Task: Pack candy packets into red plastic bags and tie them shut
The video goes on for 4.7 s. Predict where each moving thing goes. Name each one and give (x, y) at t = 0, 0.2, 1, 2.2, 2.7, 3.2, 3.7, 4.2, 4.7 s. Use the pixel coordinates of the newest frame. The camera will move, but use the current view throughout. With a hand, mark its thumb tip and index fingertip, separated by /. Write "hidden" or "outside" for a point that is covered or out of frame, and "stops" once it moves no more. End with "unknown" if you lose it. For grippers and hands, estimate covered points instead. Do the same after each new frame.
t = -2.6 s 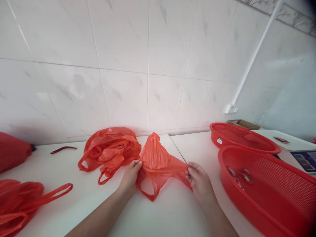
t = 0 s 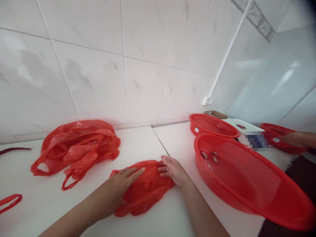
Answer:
red plastic bag: (143, 188) (141, 185) (135, 181) (136, 182) (138, 183) (138, 183) (130, 191) (139, 183) (138, 183)
handful of red candy packets: (206, 159) (206, 159) (206, 159) hidden hidden (203, 157) (132, 185) (135, 182) (135, 182)
left hand: (122, 195)/(143, 173) (127, 194)/(135, 186) (114, 188)/(120, 176) (113, 179)/(113, 166) (112, 185)/(116, 169) (100, 187)/(110, 174) (103, 191)/(113, 180) (107, 185)/(113, 179) (104, 184)/(109, 182)
right hand: (163, 158)/(161, 159) (165, 157)/(163, 158) (174, 169)/(169, 163) unknown

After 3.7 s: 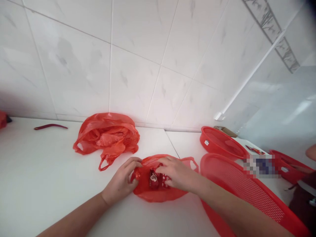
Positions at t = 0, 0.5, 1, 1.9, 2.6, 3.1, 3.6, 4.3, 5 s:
red plastic bag: (157, 183) (163, 178) (164, 177) (155, 164) (144, 188) (149, 179) (144, 190) (144, 196) (141, 202)
left hand: (134, 177)/(144, 170) (136, 173)/(143, 170) (134, 172)/(140, 171) (122, 133)/(124, 134) (87, 188)/(96, 147) (142, 177)/(146, 160) (130, 165)/(139, 167) (145, 189)/(142, 163) (137, 170)/(142, 170)

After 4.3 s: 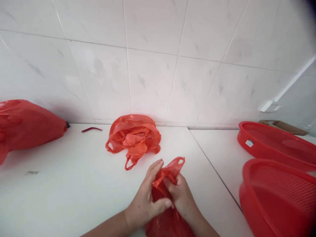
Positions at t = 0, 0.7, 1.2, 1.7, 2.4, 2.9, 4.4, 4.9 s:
red plastic bag: (167, 204) (164, 210) (173, 207) (182, 201) (147, 222) (13, 199) (21, 188) (21, 188)
red plastic bag: (137, 151) (137, 151) (137, 151) (137, 151) (137, 151) (137, 151) (168, 168) (180, 178)
left hand: (168, 196)/(163, 165) (158, 174)/(164, 173) (156, 188)/(161, 191) outside (129, 206)/(137, 213) (50, 187)/(57, 164) (150, 155)/(154, 149) (175, 199)/(174, 166)
right hand: (162, 175)/(161, 179) (168, 182)/(165, 170) (179, 173)/(172, 167) (188, 166)/(183, 160) (187, 161)/(183, 161) (184, 166)/(181, 163) (173, 172)/(168, 165) unknown

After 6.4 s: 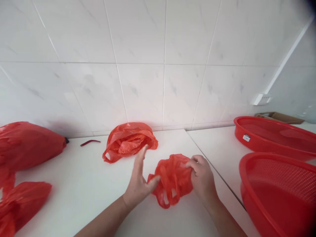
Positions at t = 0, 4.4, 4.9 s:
red plastic basket with white label: (276, 137) (267, 134) (242, 133)
left hand: (158, 175)/(146, 148) (147, 164)/(150, 162) (147, 164)/(150, 165)

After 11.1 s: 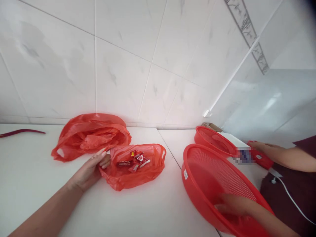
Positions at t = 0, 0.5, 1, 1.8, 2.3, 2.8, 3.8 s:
red plastic bag: (133, 167) (134, 168) (134, 168) (154, 152) (154, 160) (160, 154) (150, 161)
left hand: (107, 152)/(100, 162) (108, 153)/(101, 161) (107, 153)/(100, 162) (144, 122)/(144, 118) (135, 123)/(130, 111) (118, 119)/(115, 113) unknown

